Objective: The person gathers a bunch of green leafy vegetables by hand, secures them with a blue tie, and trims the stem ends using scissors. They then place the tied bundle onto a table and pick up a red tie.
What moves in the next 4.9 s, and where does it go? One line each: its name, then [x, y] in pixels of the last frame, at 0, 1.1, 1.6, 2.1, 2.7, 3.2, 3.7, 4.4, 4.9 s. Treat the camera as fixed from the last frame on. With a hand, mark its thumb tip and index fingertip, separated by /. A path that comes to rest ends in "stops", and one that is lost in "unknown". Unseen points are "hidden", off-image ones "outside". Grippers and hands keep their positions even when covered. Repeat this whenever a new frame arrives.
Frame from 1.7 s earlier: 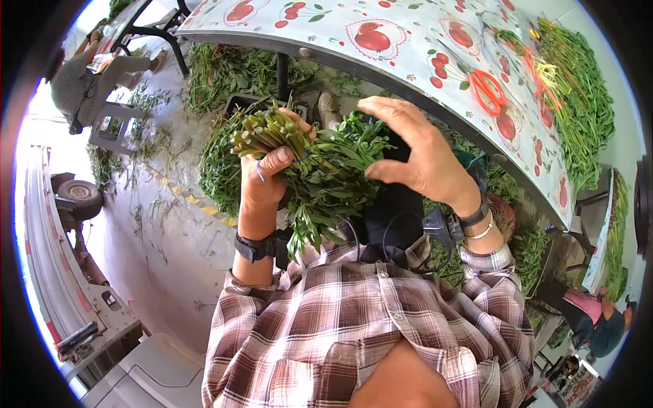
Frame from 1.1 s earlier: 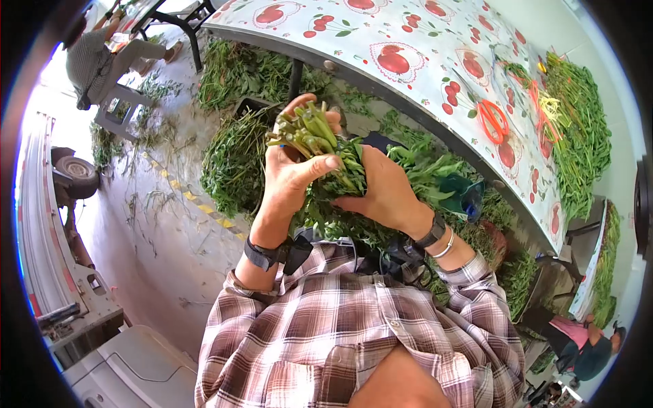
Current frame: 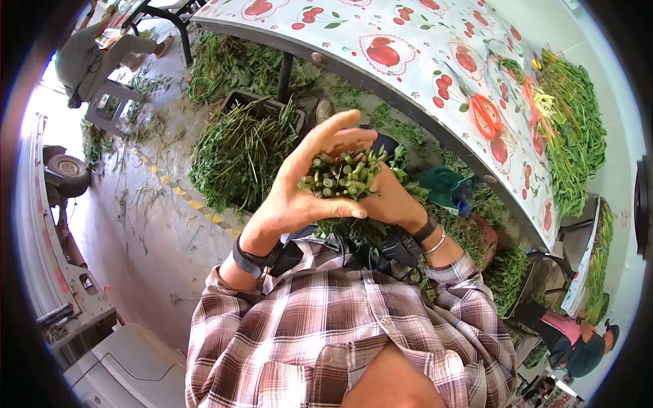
leafy green bundle with blue tie: [352, 189] [340, 198] [355, 177] [330, 138] [453, 131] [560, 160] [523, 181] [468, 222] [508, 202]
left hand: [368, 216]/[360, 120] [359, 196]/[346, 148] [348, 222]/[346, 185] [355, 147]/[362, 133] [455, 180]/[451, 143] [404, 165]/[411, 157] [448, 166]/[456, 131] [424, 189]/[448, 176] [468, 198]/[485, 177]
right hand: [335, 209]/[327, 162] [333, 218]/[319, 150] [369, 196]/[365, 148] [373, 208]/[417, 119] [454, 201]/[462, 178] [528, 216]/[532, 201] [514, 231]/[539, 194] [502, 255]/[517, 203] [502, 258]/[539, 206]

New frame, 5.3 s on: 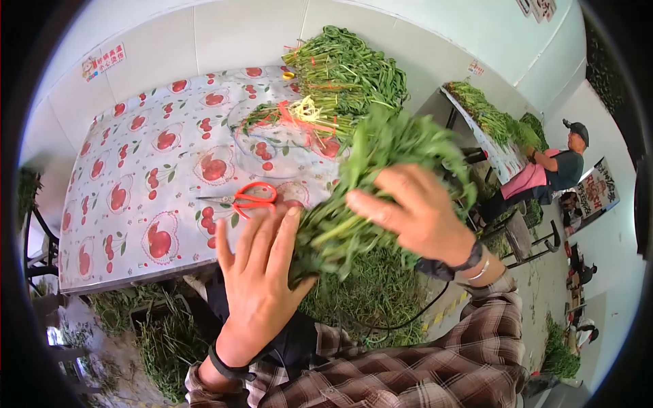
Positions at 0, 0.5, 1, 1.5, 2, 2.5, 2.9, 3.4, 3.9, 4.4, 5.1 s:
leafy green bundle with blue tie: [362, 199] [334, 42] [316, 53] [327, 57] [308, 58] [308, 58] [308, 58] [308, 58] [308, 58] hidden hidden
handful of loose green stalks: hidden hidden hidden hidden hidden hidden hidden hidden [215, 382] [200, 367] [168, 350]
left hand: [291, 281]/[283, 231] [248, 252]/[231, 218] [248, 240]/[238, 220] [245, 243]/[239, 224] [250, 244]/[238, 220] [204, 324]/[196, 314] [167, 403]/[163, 398] [194, 381]/[190, 377] [214, 381]/[212, 379] [205, 374]/[205, 371] [179, 350]/[171, 353]
right hand: [384, 208]/[355, 192] [382, 46]/[357, 24] [358, 53]/[343, 39] [346, 58]/[351, 46] [346, 64]/[347, 52] [267, 255]/[258, 252] [217, 317]/[217, 317] [222, 302]/[224, 303] [208, 280]/[212, 279] [192, 262]/[193, 260] [194, 258]/[196, 255]

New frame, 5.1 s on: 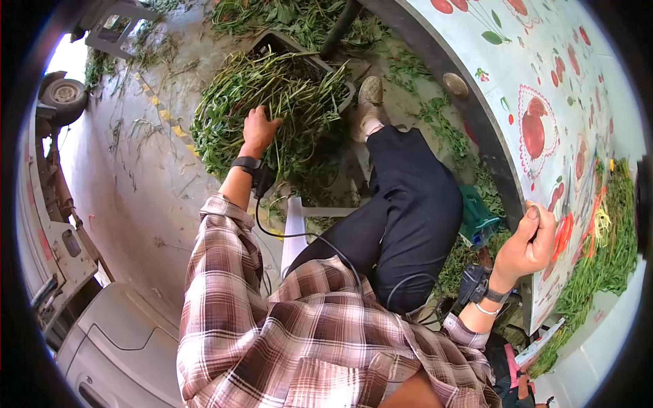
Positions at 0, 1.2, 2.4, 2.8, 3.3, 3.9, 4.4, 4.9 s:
handful of loose green stalks: [265, 104] [242, 105] [266, 86] [267, 89] [269, 84] stops
left hand: [279, 118]/[264, 108] [225, 108]/[228, 104] [263, 104]/[258, 82] [262, 111]/[261, 90] [261, 105]/[261, 79] [265, 106]/[264, 74] [263, 96]/[257, 86] [271, 92]/[253, 70]

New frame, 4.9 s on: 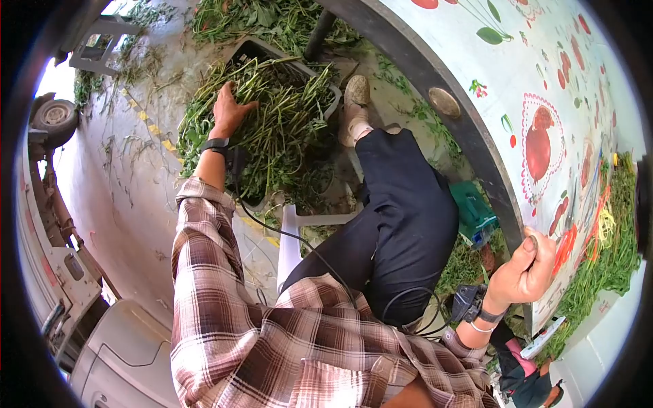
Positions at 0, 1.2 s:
left hand: [253, 103]/[233, 82] [244, 113]/[235, 90]

